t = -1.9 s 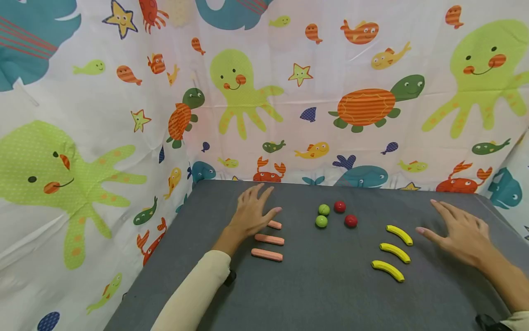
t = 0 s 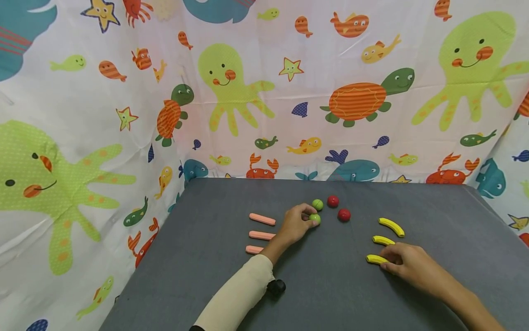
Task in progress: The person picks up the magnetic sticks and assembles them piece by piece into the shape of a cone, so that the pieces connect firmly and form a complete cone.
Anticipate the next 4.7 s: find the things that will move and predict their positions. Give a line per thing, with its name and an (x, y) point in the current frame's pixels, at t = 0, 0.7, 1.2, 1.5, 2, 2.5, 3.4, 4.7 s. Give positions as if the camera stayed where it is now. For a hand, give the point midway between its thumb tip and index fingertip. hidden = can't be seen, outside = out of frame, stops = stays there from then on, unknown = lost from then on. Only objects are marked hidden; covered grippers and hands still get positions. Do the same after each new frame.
green magnetic ball: (315, 219) (317, 220) (322, 236) (325, 241) (329, 245) (330, 247) (330, 246) (336, 253)
curved yellow magnetic stick: (381, 260) (371, 253) (356, 248) (352, 248) (348, 250) (348, 253) hidden (325, 268)
left hand: (318, 216) (320, 216) (327, 232) (330, 238) (334, 243) (334, 244) (328, 251) (324, 263)
right hand: (379, 261) (369, 254) (354, 249) (349, 249) (346, 251) (346, 255) (334, 246) (334, 250)

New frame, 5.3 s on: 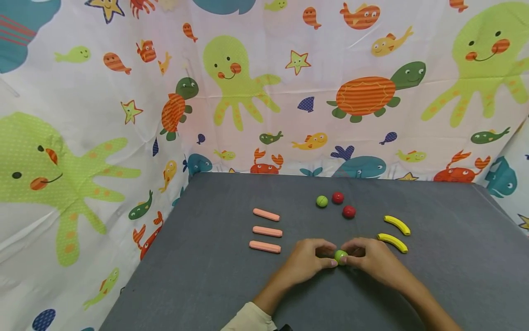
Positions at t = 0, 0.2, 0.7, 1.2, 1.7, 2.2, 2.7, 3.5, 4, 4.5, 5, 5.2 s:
curved yellow magnetic stick: (394, 241) (394, 241) (394, 241) (394, 241) (394, 241) (394, 241) (394, 244) (388, 242) (371, 242) (359, 244) (354, 245) (353, 246)
right hand: (340, 255) (341, 256) (344, 250) (354, 227) (369, 222) (382, 227) (384, 232) (382, 236) (368, 235) (355, 236) (351, 237) (351, 237)

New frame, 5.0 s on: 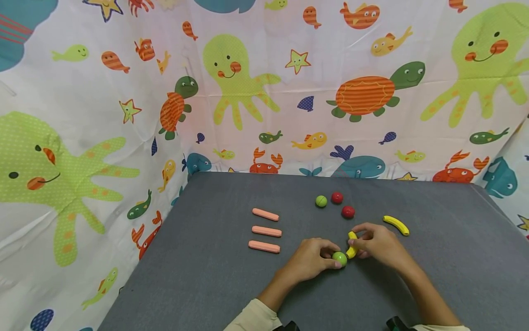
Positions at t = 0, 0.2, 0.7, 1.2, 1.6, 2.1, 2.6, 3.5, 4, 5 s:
green magnetic ball: (340, 259) (340, 259) (341, 260) (341, 259) (346, 262) (352, 261) (356, 259) stops
curved yellow magnetic stick: hidden hidden hidden (325, 263) (331, 270) (344, 277) (354, 279) (357, 283) stops
left hand: (343, 257) (343, 257) (339, 255) (324, 259) (326, 268) (337, 277) (348, 281) (338, 246) (322, 205) (323, 197)

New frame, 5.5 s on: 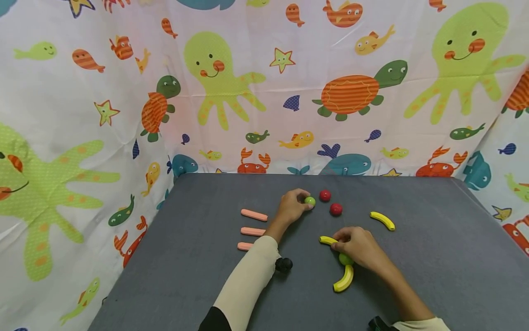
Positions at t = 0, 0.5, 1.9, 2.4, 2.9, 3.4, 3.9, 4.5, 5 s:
green magnetic ball: (346, 258) (346, 258) (345, 260) (344, 259) (344, 259) (344, 259) (344, 259) (343, 263) (339, 268)
green magnetic ball: (309, 202) (307, 204) (314, 229) (316, 233) (315, 235) (317, 236) (314, 235) (320, 234) (334, 235)
curved yellow magnetic stick: (345, 280) (345, 280) (339, 280) (338, 279) (338, 279) (338, 279) (339, 278) (332, 278) (320, 273)
curved yellow magnetic stick: (333, 242) (333, 242) (334, 239) (334, 239) (334, 240) hidden hidden (339, 250) (346, 251)
left hand: (312, 200) (312, 200) (318, 227) (320, 232) (319, 233) (320, 246) (335, 273) (327, 274) (311, 260)
right hand: (333, 243) (333, 244) (332, 239) (332, 239) (332, 240) (323, 230) (313, 230) (318, 229) (331, 230)

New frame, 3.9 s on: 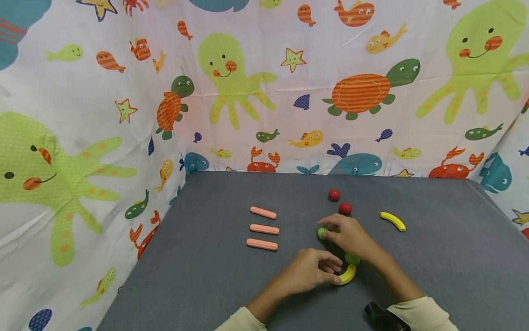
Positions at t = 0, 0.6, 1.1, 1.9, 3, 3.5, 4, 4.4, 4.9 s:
green magnetic ball: (353, 258) (351, 261) (348, 267) (325, 268) (306, 247) hidden hidden hidden hidden
green magnetic ball: (322, 234) (328, 233) (343, 234) (348, 247) (341, 252) stops
curved yellow magnetic stick: (347, 277) (341, 276) (328, 271) (312, 257) (308, 232) stops
curved yellow magnetic stick: hidden (348, 249) (355, 251) (344, 267) (323, 260) (325, 260) hidden hidden hidden
left hand: (343, 271) (335, 272) (319, 258) (313, 242) (313, 225) (331, 234) (343, 248) (344, 251) (343, 252)
right hand: (322, 228) (327, 228) (340, 229) (343, 242) (339, 250) (348, 229) (363, 209) (379, 206) (387, 211)

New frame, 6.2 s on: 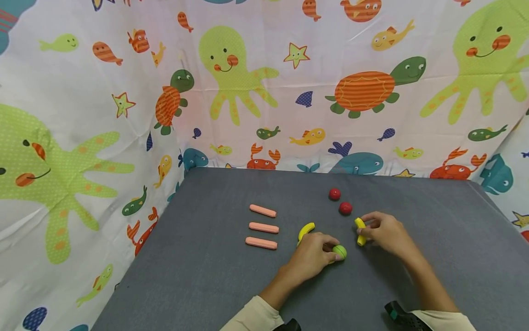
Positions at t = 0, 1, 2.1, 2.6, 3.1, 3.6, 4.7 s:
green magnetic ball: hidden hidden (305, 246) (319, 256) (327, 264) (323, 263) (323, 262)
green magnetic ball: (339, 253) (339, 252) (340, 254) (353, 253) (360, 253) (359, 257) (359, 258)
curved yellow magnetic stick: (304, 230) (304, 230) (307, 230) (314, 237) (319, 245) stops
curved yellow magnetic stick: hidden hidden (321, 260) (338, 265) (348, 269) (344, 271) (343, 271)
curved yellow magnetic stick: (362, 231) (350, 238) (349, 237) (350, 235) (349, 235) (351, 238) (352, 238)
left hand: (341, 250) (341, 251) (307, 223) (317, 234) (324, 241) (323, 239) (332, 205)
right hand: (360, 226) (347, 231) (344, 235) stops

